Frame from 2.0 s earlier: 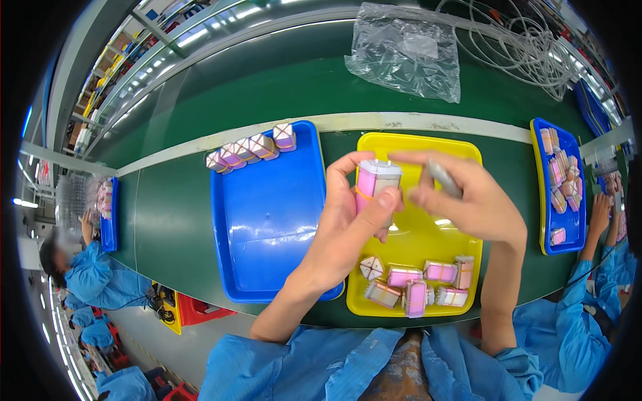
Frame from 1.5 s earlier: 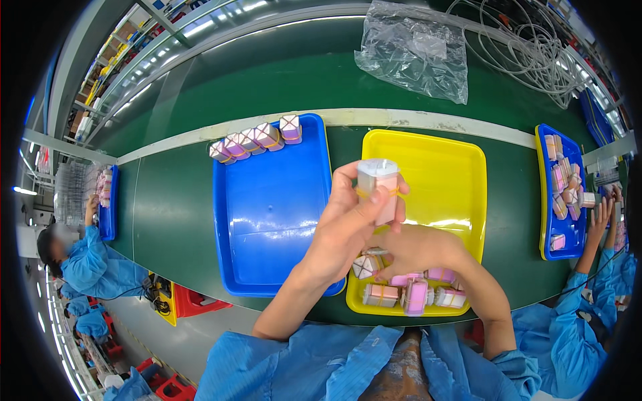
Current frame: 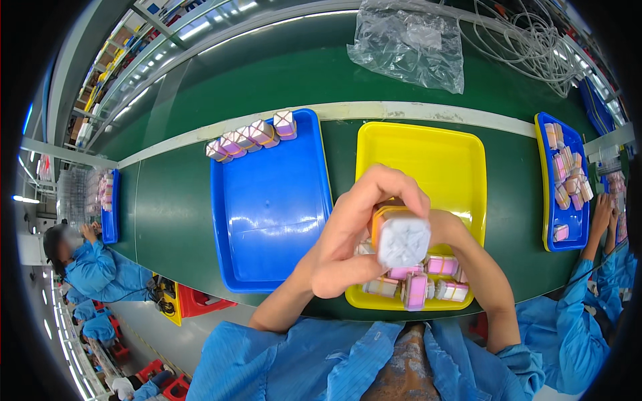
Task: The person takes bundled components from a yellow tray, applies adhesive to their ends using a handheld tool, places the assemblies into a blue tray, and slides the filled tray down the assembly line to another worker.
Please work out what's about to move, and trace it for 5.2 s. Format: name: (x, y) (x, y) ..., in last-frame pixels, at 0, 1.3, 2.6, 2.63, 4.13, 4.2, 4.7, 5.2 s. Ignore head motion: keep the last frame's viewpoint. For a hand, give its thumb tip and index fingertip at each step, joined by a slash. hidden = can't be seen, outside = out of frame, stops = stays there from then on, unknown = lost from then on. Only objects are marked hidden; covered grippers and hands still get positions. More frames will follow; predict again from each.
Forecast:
silver adhesive applicator: hidden (470, 135) (461, 154) (463, 150) (427, 178) (426, 178) (425, 179) (419, 194)
banded pink and white component bundle: (400, 237) (322, 184) (217, 166) stops
banded pink and white component bundle: hidden (414, 123) (426, 162) (422, 162) (273, 165) (267, 164) (246, 184) (254, 219)
banded pink and white component bundle: (415, 292) (415, 292) (415, 292) (415, 292) (413, 182) (412, 183) (412, 185) (385, 216)
left hand: (393, 274)/(406, 214) (291, 225)/(290, 150) (418, 214)/(387, 132) (422, 212)/(391, 131) (283, 179)/(296, 139) (275, 169)/(286, 135) (273, 203)/(246, 152) (293, 226)/(243, 177)
right hand: (387, 265)/(371, 246) (437, 148)/(435, 108) (428, 175)/(417, 126) (427, 173)/(418, 123) (407, 210)/(398, 166) (407, 209)/(397, 166) (410, 211)/(398, 168) (413, 213)/(398, 194)

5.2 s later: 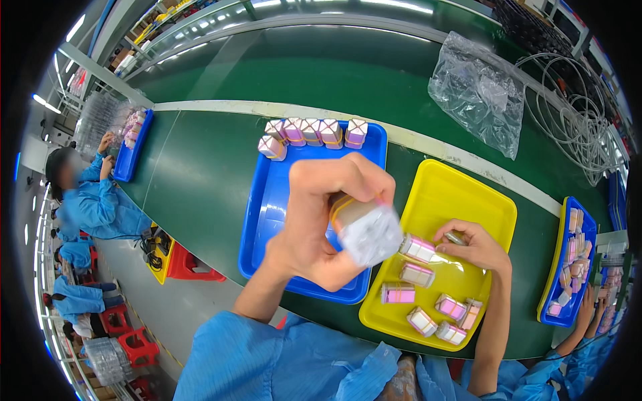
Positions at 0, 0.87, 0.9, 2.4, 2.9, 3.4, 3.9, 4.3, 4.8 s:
silver adhesive applicator: (454, 239) (506, 213) (506, 212) (525, 214) (459, 298) (509, 300) (488, 261) (429, 265) (522, 209)
banded pink and white component bundle: (366, 230) (316, 162) (327, 168) (294, 145) stops
banded pink and white component bundle: (417, 249) (475, 201) (476, 200) (492, 219) (427, 213) (441, 216) (435, 208) (416, 188) (371, 212)
banded pink and white component bundle: (417, 274) (417, 274) (417, 274) (417, 274) (417, 274) (417, 274) (417, 274) (418, 271) (491, 183)
left hand: (372, 241)/(361, 183) (305, 169)/(320, 148) (318, 179)/(327, 152) (289, 146)/(300, 127) (444, 205)/(450, 184) (447, 209)/(457, 184) (439, 200)/(456, 182) (394, 173)/(435, 166) (358, 227)/(392, 186)
right hand: (443, 254)/(435, 233) (477, 218)/(488, 182) (476, 220)/(487, 186) (506, 229)/(493, 196) (435, 301)/(449, 266) (484, 303)/(500, 287) (473, 274)/(483, 258) (425, 287)/(427, 259) (486, 212)/(497, 174)

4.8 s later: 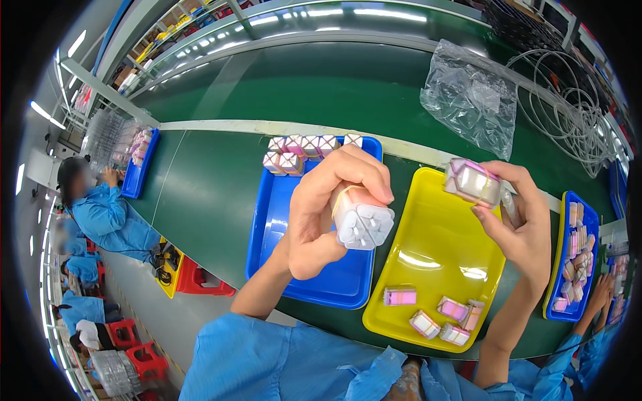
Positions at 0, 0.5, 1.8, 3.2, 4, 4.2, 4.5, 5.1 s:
silver adhesive applicator: (510, 206) (489, 202) (404, 278) (500, 260) (559, 229) (479, 238) (472, 245) (476, 238)
banded pink and white component bundle: (361, 217) (310, 165) stops
banded pink and white component bundle: (473, 183) (452, 204) (408, 194) (426, 243) (424, 249) (426, 248) (428, 250) (424, 240)
left hand: (351, 231)/(377, 192) (299, 172)/(315, 151) (418, 196)/(416, 169) (442, 258)/(449, 225) (444, 263)/(447, 229) (445, 261)/(449, 225) (447, 264)/(452, 229) (442, 256)/(446, 216)
right hand: (475, 212)/(482, 175) (454, 223)/(455, 180) (402, 308)/(405, 278) (589, 199)/(562, 250) (559, 182)/(522, 228) (571, 185)/(538, 235) (579, 201)/(544, 251) (565, 178)/(542, 225)

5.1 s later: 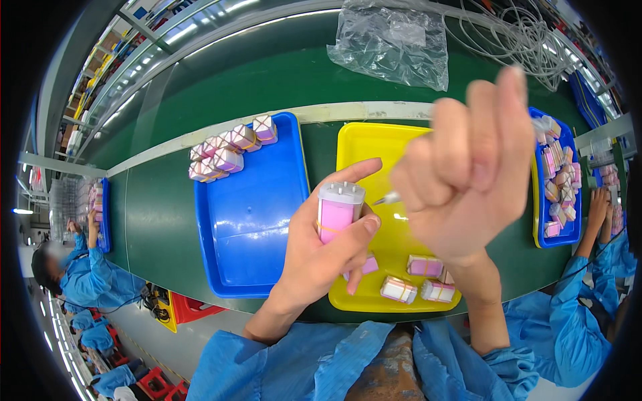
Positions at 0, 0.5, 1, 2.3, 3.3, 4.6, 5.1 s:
silver adhesive applicator: (393, 197) (399, 265) (447, 220) (468, 168) (481, 230) (497, 226) (425, 219)
banded pink and white component bundle: (339, 213) (337, 220) (329, 195) (284, 265) hidden (255, 150) (255, 150)
banded pink and white component bundle: (363, 266) (363, 266) (363, 266) (385, 169) (370, 153) (362, 225) (375, 236)
left hand: (371, 224)/(370, 173) (368, 229)/(376, 173) (352, 207)/(343, 154) (287, 284)/(311, 227) (287, 160)/(277, 128) (314, 178)/(388, 171) (320, 179)/(408, 195)
right hand: (510, 82)/(491, 155) (365, 250)/(360, 194) (370, 238)/(374, 154) (422, 200)/(388, 126) (394, 209)/(387, 162) (627, 212)/(567, 271) (591, 163)/(535, 248)

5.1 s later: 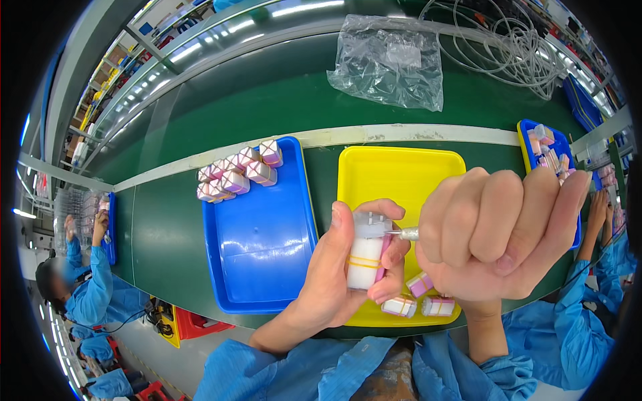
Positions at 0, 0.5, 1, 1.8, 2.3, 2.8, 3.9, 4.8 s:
silver adhesive applicator: (410, 234) (415, 237) (406, 252) (402, 271) (399, 283) (430, 246) (400, 218) (456, 199)
banded pink and white component bundle: (368, 251) (367, 257) (372, 264) (337, 242) (343, 235) (286, 210) (316, 255) (285, 184)
banded pink and white component bundle: (398, 306) (398, 306) (398, 306) (398, 306) (398, 306) (398, 306) (371, 202) (389, 182)
left hand: (319, 201)/(398, 214) (316, 206)/(399, 220) (331, 219)/(408, 240) (278, 188)/(368, 175) (347, 220)/(353, 184) (281, 201)/(305, 173) (322, 271)/(313, 225) (288, 191)/(297, 177)
right hand: (568, 169)/(513, 253) (571, 153)/(524, 233) (558, 133)/(523, 222) (361, 271)/(348, 201) (362, 264)/(358, 221) (400, 273)/(403, 236) (379, 228)/(377, 189) (410, 201)/(397, 138)

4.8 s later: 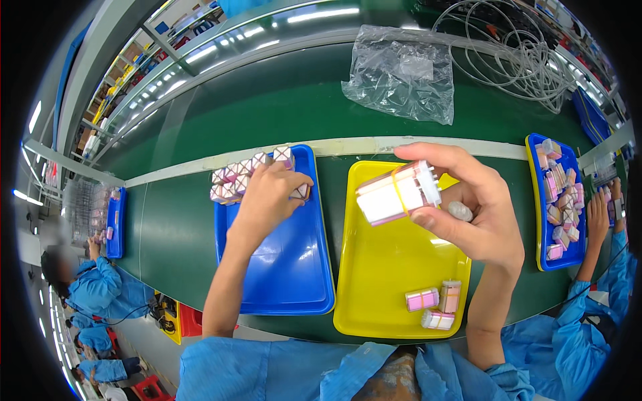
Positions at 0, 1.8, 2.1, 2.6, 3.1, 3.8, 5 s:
silver adhesive applicator: (459, 211) (527, 174) (453, 240) (461, 220) (469, 200) (454, 216) (449, 193)
banded pink and white component bundle: (298, 189) (291, 174) stops
banded pink and white component bundle: (397, 192) (370, 223) (347, 224) (344, 235) (368, 278) (302, 249) (221, 206)
banded pink and white component bundle: (422, 299) (422, 299) (422, 299) (422, 269) (445, 210) (413, 205) (403, 202)
left hand: (301, 196)/(309, 183) (374, 217)/(391, 187) (347, 216)/(375, 191) (316, 237)/(374, 206) (347, 298)/(396, 245) (299, 264)/(318, 219) (223, 213)/(204, 191)
right hand: (416, 211)/(406, 151) (519, 137)/(505, 143) (433, 259)/(430, 233) (422, 291)/(422, 263) (449, 223)/(450, 184) (422, 225)/(429, 171) (408, 238)/(402, 182)

